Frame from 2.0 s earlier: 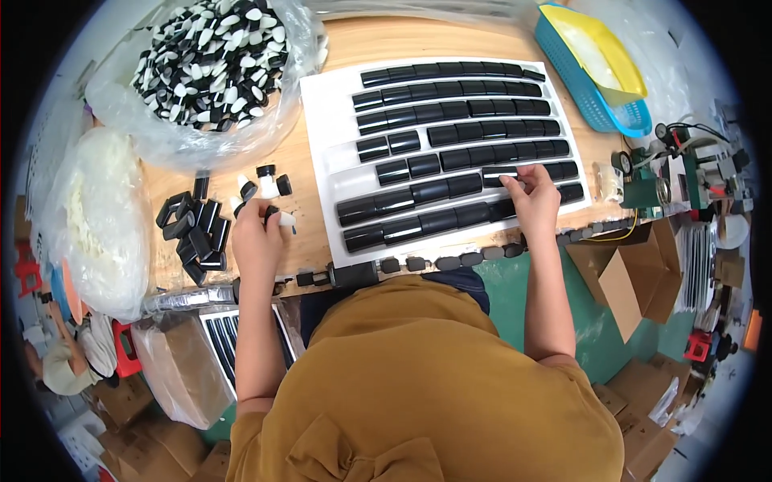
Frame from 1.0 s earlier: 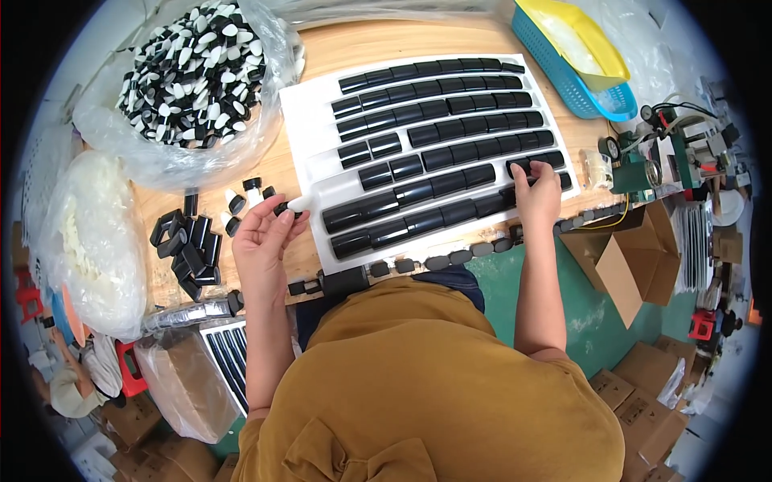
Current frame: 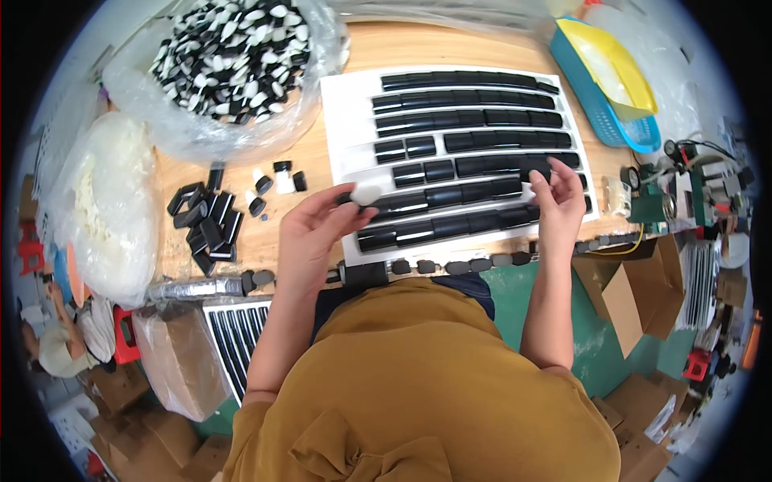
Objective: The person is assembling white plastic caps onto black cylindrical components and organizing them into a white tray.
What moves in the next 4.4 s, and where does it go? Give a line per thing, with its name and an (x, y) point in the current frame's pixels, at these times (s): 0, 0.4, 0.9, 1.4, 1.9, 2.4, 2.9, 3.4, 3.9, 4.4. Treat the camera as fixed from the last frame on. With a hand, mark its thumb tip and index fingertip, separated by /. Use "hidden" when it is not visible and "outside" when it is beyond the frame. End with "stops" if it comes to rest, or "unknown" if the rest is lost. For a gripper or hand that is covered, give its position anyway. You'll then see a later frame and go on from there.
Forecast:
glossy black cover: (536, 170) (408, 205) (391, 215) (382, 220) (322, 206) (307, 196) (314, 211) (311, 212) (336, 195) (366, 174)
white tip with black base: (358, 195) (379, 215) (361, 224) (354, 230) (315, 216) (318, 214) (314, 217) hidden hidden hidden
left hand: (349, 206)/(353, 187) (381, 229)/(383, 203) (372, 234)/(373, 210) (367, 239)/(368, 214) (320, 223)/(309, 203) (325, 225)/(310, 215) (326, 222)/(310, 216) (277, 162)/(284, 157) (310, 156)/(310, 147) (311, 187)/(304, 171)
right hand: (533, 172)/(544, 164) (418, 210)/(415, 186) (402, 221)/(396, 196) (395, 231)/(386, 204) (327, 216)/(312, 198) (319, 201)/(301, 186) (322, 215)/(302, 209) (325, 218)/(307, 210) (321, 215)/(311, 212) (375, 168)/(380, 153)

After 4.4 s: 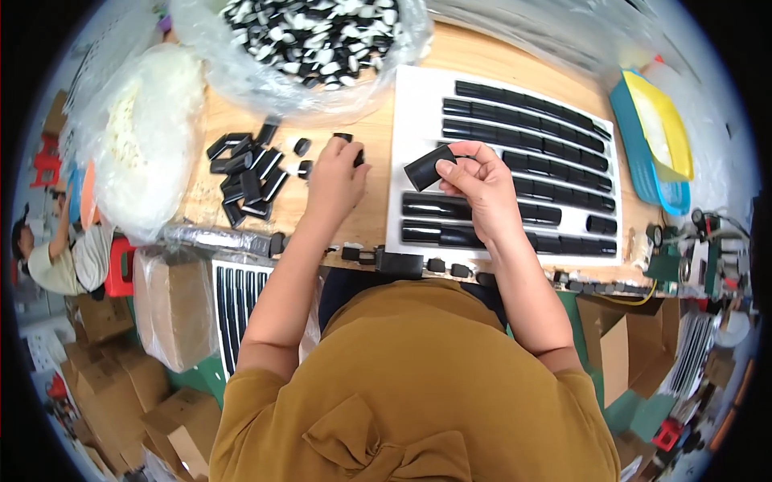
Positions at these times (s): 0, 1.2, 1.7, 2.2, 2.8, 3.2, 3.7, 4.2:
glossy black cover: (431, 167) (571, 221) stops
glossy black cover: (597, 224) (597, 224) (595, 224) (597, 225) (599, 224) (601, 225) (405, 185) (368, 197)
white tip with black base: (343, 140) (322, 178) (350, 202) (359, 201) stops
left hand: (363, 166)/(360, 149) (331, 180)/(322, 176) (355, 207)/(347, 199) (361, 210)/(356, 195) stops
right hand: (440, 164)/(447, 151) (595, 227)/(596, 230) (592, 225)/(603, 233) (594, 225)/(608, 231) (601, 238)/(603, 217) (601, 240)/(605, 221) (406, 201)/(401, 180) (375, 207)/(365, 189)

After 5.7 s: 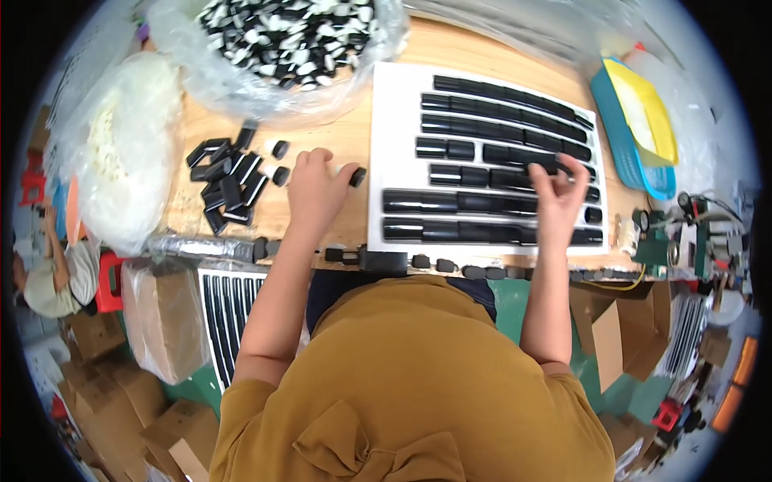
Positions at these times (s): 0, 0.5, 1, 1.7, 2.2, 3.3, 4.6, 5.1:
glossy black cover: (549, 169) (585, 215) (579, 217) stops
glossy black cover: (594, 214) (594, 216) (595, 218) (596, 218) (595, 186) (342, 183) (599, 219) (595, 222)
white tip with black base: (277, 175) (277, 175) (277, 175) (277, 175) (277, 175) (277, 175) (289, 168) (304, 159)
left hand: (351, 164)/(329, 157) (359, 179)/(336, 171) (358, 186)/(340, 166) (347, 196)/(341, 179) (349, 197)/(346, 182) (337, 158)/(337, 140) (303, 166)/(296, 164) (306, 169)/(291, 155)
right hand: (535, 169)/(557, 160) (582, 216)/(598, 216) (593, 219)/(606, 216) (594, 218)/(607, 222) (588, 188)/(596, 182) (356, 194)/(342, 176) (608, 216)/(613, 221) (602, 223)/(607, 224)

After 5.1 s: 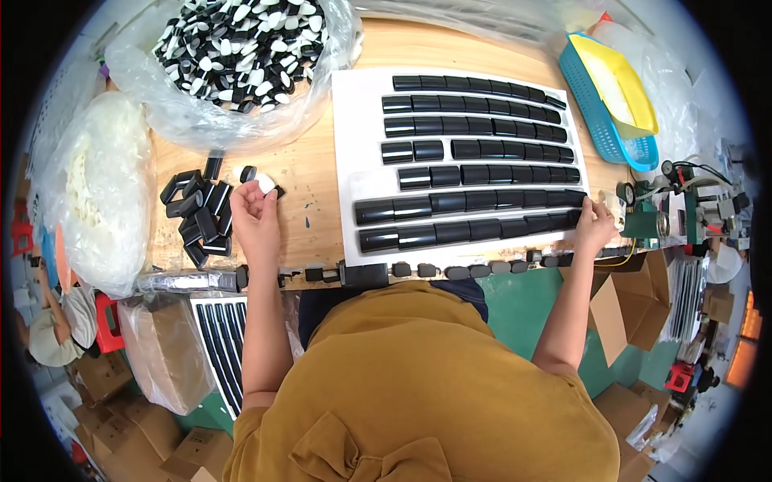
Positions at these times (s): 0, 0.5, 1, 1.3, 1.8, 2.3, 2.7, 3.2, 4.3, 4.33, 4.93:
glossy black cover: (414, 177) (414, 177) (412, 178) (414, 179) (362, 168) (304, 184) (309, 178) (305, 186) hidden hidden (378, 171)
white tip with black base: (269, 186) (301, 198) (309, 197) (309, 196) (312, 196) (313, 197) (314, 195) (313, 198) hidden hidden hidden
left hand: (273, 194)/(256, 183) (304, 205)/(297, 194) (310, 205)/(303, 191) (313, 205)/(305, 193) (315, 207)/(307, 191) (318, 207)/(305, 195) (320, 206)/(309, 190) (319, 206)/(309, 192) (320, 135)/(309, 127) (323, 137)/(312, 129) (249, 164)/(243, 165)
right hand: (583, 198)/(588, 198) (551, 174)/(560, 167) (420, 185)/(425, 165) (419, 185)/(423, 167) (366, 183)/(371, 161) (318, 191)/(307, 176) (315, 184)/(312, 163) (323, 190)/(309, 175) (323, 200)/(312, 193) (322, 198)/(311, 192) (383, 176)/(382, 153)

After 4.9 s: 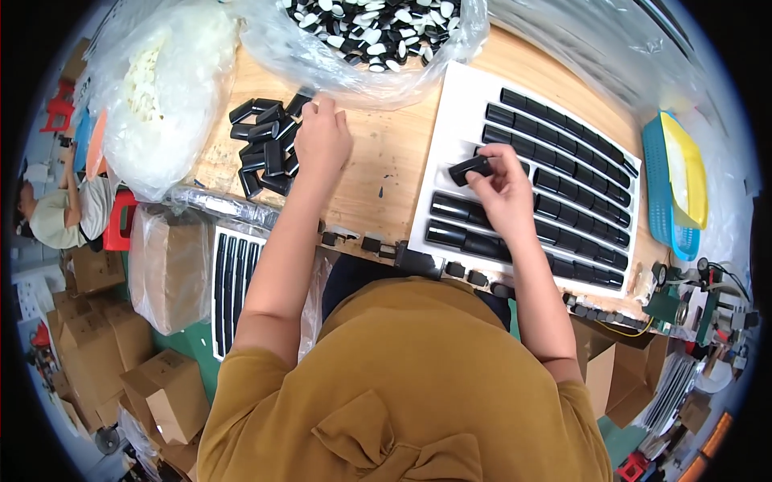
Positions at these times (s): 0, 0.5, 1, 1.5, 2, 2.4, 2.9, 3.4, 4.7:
glossy black cover: hidden hidden (524, 198) (525, 199) (526, 199) (526, 205) (403, 169) (395, 170) (502, 189)
white tip with black base: (344, 125) (354, 125) (383, 168) (392, 172) (395, 173) (393, 173) (393, 174) (391, 176) hidden
left hand: (340, 113)/(333, 112) (362, 142)/(357, 137) (384, 174)/(384, 161) (387, 181)/(391, 166) (393, 182)/(395, 167) (392, 183)/(394, 168) (396, 183)/(394, 164) (392, 181)/(391, 161) (377, 60)/(391, 27)
right hand: (470, 176)/(478, 156) (469, 181)/(475, 175) (538, 198)/(541, 186) (531, 210)/(538, 191) (535, 210)/(542, 193) (530, 216)/(539, 197) (415, 176)/(418, 159) (407, 181)/(402, 163) (508, 195)/(521, 186)

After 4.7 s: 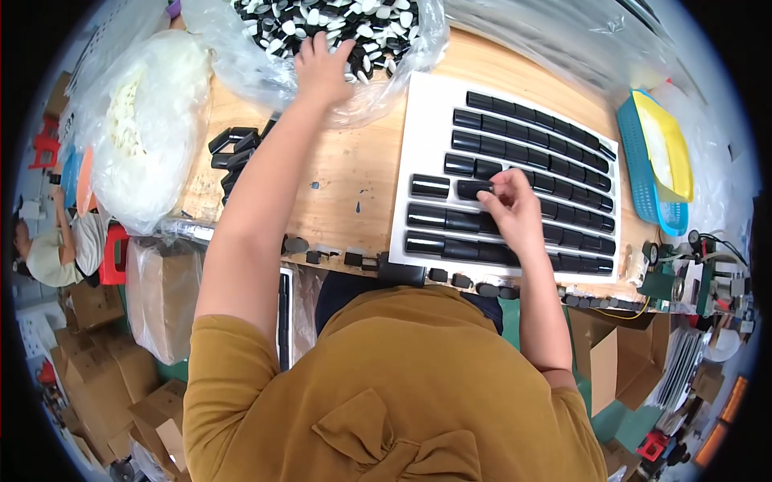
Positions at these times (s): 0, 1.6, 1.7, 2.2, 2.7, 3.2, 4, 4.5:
glossy black cover: (548, 208) (526, 202) (526, 201) (555, 170) (555, 199) (544, 192) (368, 180) (362, 184)
handful of black-and-white tips: hidden (345, 134) (344, 139) (339, 149) stops
left hand: (343, 78)/(354, 44) (358, 139)/(361, 115) (357, 147)/(362, 118) (331, 62)/(322, 37) (349, 54)/(343, 19) (334, 101)/(348, 74) (362, 199)/(356, 183) (353, 177)/(349, 168)
right hand: (484, 195)/(495, 185) (534, 214)/(539, 196) (535, 214)/(539, 195) (554, 180)/(563, 171) (557, 209)/(563, 199) (549, 202)/(554, 186) (375, 187)/(371, 168) (370, 194)/(361, 177)

